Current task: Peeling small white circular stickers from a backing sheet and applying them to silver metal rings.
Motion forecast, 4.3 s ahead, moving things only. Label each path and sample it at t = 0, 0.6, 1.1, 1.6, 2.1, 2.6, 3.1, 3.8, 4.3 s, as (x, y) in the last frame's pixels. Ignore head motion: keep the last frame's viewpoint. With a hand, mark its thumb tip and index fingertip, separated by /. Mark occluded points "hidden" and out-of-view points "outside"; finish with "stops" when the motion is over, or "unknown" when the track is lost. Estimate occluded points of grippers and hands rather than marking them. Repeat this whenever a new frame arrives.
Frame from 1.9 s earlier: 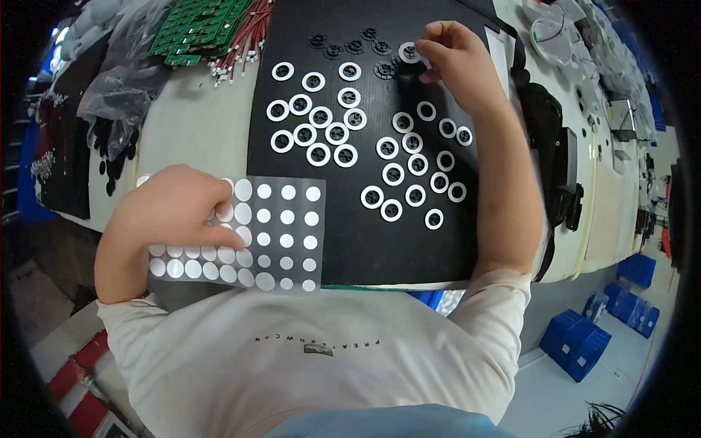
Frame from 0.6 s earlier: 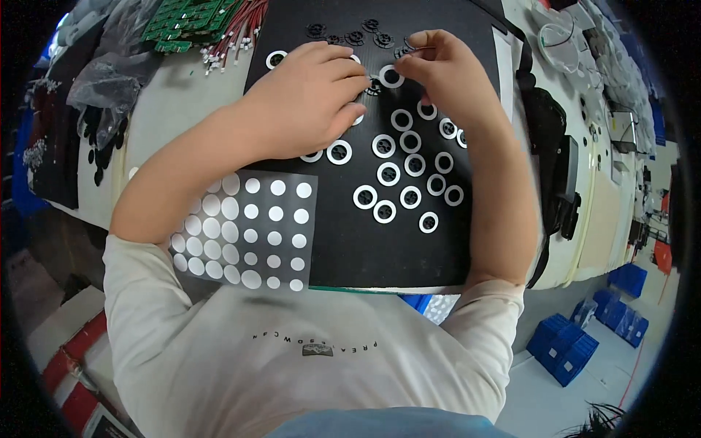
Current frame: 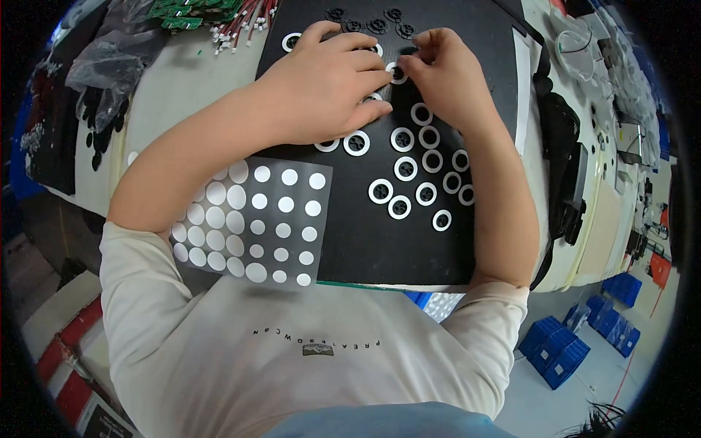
translucent sticker backing sheet: (234, 219) (234, 219) (219, 219) (223, 209) (223, 203) (220, 209) stops
white ring sticker: hidden hidden hidden hidden hidden (441, 90) outside (320, 13) (315, 17)
left hand: (380, 108)/(383, 76) (436, 71)/(415, 49) (347, 101)/(317, 85) (257, 192)/(248, 169) (260, 197)/(248, 166) (273, 166)/(264, 136) (320, 43)/(319, 10) (315, 46)/(309, 22) (312, 42)/(303, 21)
right hand: (404, 60)/(420, 43) (436, 49)/(438, 31) (319, 268)/(293, 243) (286, 281)/(275, 270) (273, 274)/(261, 264) (473, 107)/(494, 101) outside (328, 4)/outside (342, 3)/outside

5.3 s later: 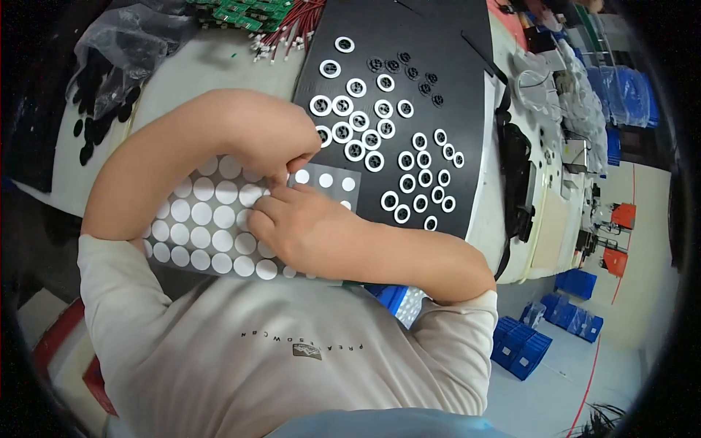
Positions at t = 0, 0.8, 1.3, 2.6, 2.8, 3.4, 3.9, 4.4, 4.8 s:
translucent sticker backing sheet: (248, 215) (247, 214) (244, 222) (244, 222) (244, 222) (244, 222) (234, 197) (247, 201) (235, 201)
white ring sticker: hidden (268, 271) (383, 60) (357, 63) stops
left hand: (274, 176)/(281, 166) (274, 176)/(281, 164) (350, 88)/(345, 77) (350, 94)/(350, 69) (361, 88)/(349, 71) (378, 129)/(397, 104) (261, 131)/(264, 119) (262, 126)/(262, 116) (252, 125)/(252, 118)
right hand: (275, 235)/(264, 220) (299, 260)/(293, 255) (384, 53)/(395, 47) (367, 58)/(378, 50) (384, 54)/(398, 47) (306, 181)/(277, 169) (294, 166)/(279, 157) (300, 171)/(273, 158) (331, 186)/(312, 178)

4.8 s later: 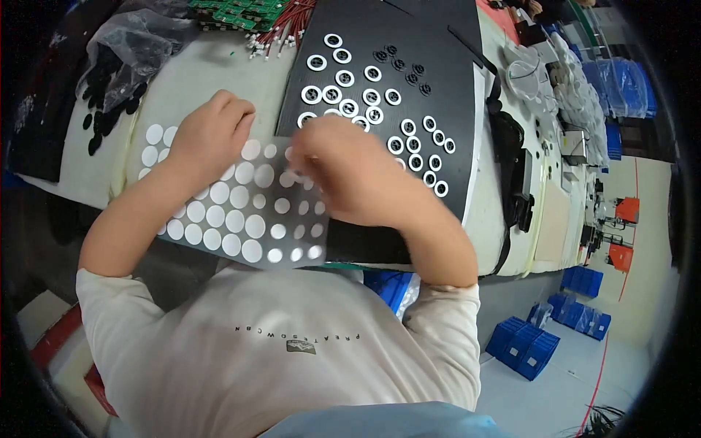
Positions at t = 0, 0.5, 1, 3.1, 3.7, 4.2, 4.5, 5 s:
white ring sticker: hidden (418, 61) (380, 59) (377, 63) (374, 61) (371, 55) stops
left hand: (248, 119)/(248, 113) (246, 117)/(235, 116) (375, 62)/(378, 53) (371, 64)/(364, 58) (367, 64)/(358, 58) (367, 51)/(360, 46) (286, 129)/(286, 122) (261, 118)/(264, 110)
right hand: (321, 171)/(301, 161) (429, 56)/(434, 53) (383, 53)/(390, 48) (393, 52)/(393, 53) (381, 50)/(384, 53) (395, 44)/(397, 36) (293, 195)/(278, 187) (270, 188)/(259, 156)

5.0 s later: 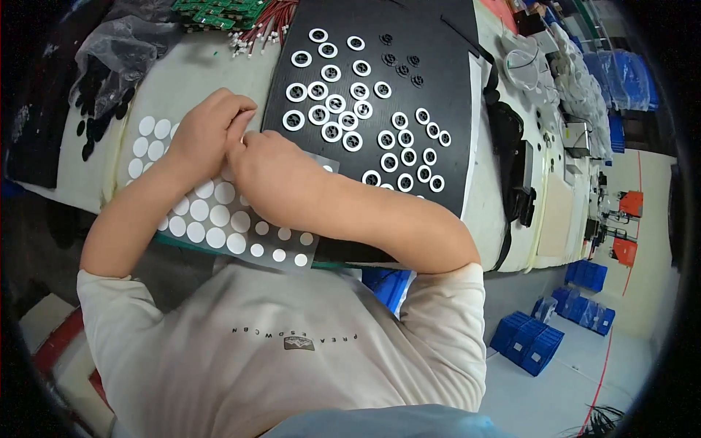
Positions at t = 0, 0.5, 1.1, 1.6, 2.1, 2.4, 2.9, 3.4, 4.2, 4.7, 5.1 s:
translucent sticker backing sheet: (225, 186) (225, 189) (222, 187) (215, 200) (215, 200) (215, 200) (215, 200) (215, 200) (218, 187) (219, 194) (224, 194)
white ring sticker: hidden hidden hidden (412, 61) (391, 56) (389, 58) stops
white ring sticker: hidden hidden hidden hidden hidden hidden hidden hidden hidden (400, 96) (405, 67)
left hand: (245, 117)/(249, 109) (244, 116)/(246, 108) (253, 113)/(253, 107) (216, 163)/(205, 145) (369, 75)/(369, 62) (372, 71)/(372, 60) (373, 74)/(365, 63) (258, 124)/(256, 112) (215, 121)/(220, 103) (211, 124)/(213, 104) (263, 124)/(278, 104)
right hand: (257, 187)/(245, 155) (259, 179)/(248, 161) (273, 202)/(252, 190) (424, 51)/(425, 46) (395, 50)/(398, 48) (392, 50)/(394, 50) (391, 51)/(392, 48) (342, 127)/(338, 112) (232, 164)/(217, 151) (408, 96)/(415, 80) (414, 63)/(421, 58)

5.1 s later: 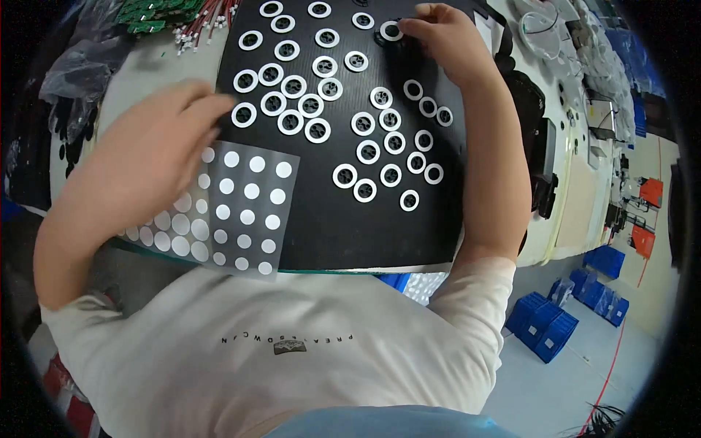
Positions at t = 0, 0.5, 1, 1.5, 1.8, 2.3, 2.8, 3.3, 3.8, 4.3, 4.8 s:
translucent sticker backing sheet: (188, 201) (188, 201) (188, 201) (188, 201) (188, 201) (183, 198) (185, 186) (188, 192) (186, 195) (178, 203) (178, 203)
white ring sticker: hidden hidden hidden hidden hidden hidden hidden hidden (439, 46) (406, 52) (407, 56)
left hand: (205, 128)/(222, 101) (370, 47)/(366, 40) (368, 46)/(364, 39) (363, 47)/(364, 37) (311, 17)/(319, 13) (214, 93)/(215, 80) (216, 110)/(219, 98) (207, 107)/(209, 100) (204, 113)/(203, 111) (250, 110)/(254, 97) (377, 67)/(394, 60)
right hand: (403, 26)/(413, 20) (402, 29)/(411, 23) (400, 34)/(409, 29) (398, 32)/(406, 28) (434, 10)/(441, 9) (214, 187)/(201, 182) (217, 247)/(201, 233) (207, 229)/(194, 213) (446, 45)/(455, 37) (411, 49)/(419, 42) (416, 46)/(420, 39)

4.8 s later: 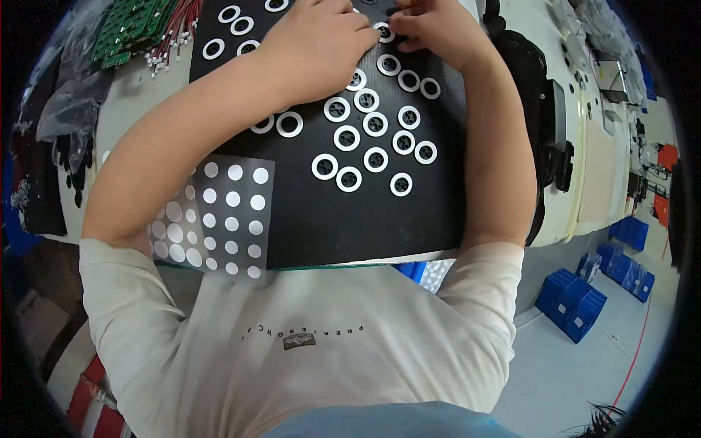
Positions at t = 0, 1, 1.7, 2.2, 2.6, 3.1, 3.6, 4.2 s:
translucent sticker backing sheet: (177, 211) (177, 211) (177, 211) (177, 211) (177, 199) (187, 199) (187, 204) (177, 211)
left hand: (351, 48)/(369, 38) (363, 39)/(361, 32) (355, 41)/(355, 36) (181, 132)/(184, 121) (178, 120)/(182, 107) (163, 118)/(162, 112) (161, 133)/(153, 114) (284, 5)/outside
right hand: (393, 20)/(397, 12) (390, 14)/(394, 25) (389, 18)/(386, 15) (266, 166)/(230, 154) (194, 215)/(179, 211) (186, 215)/(168, 198) outside outside

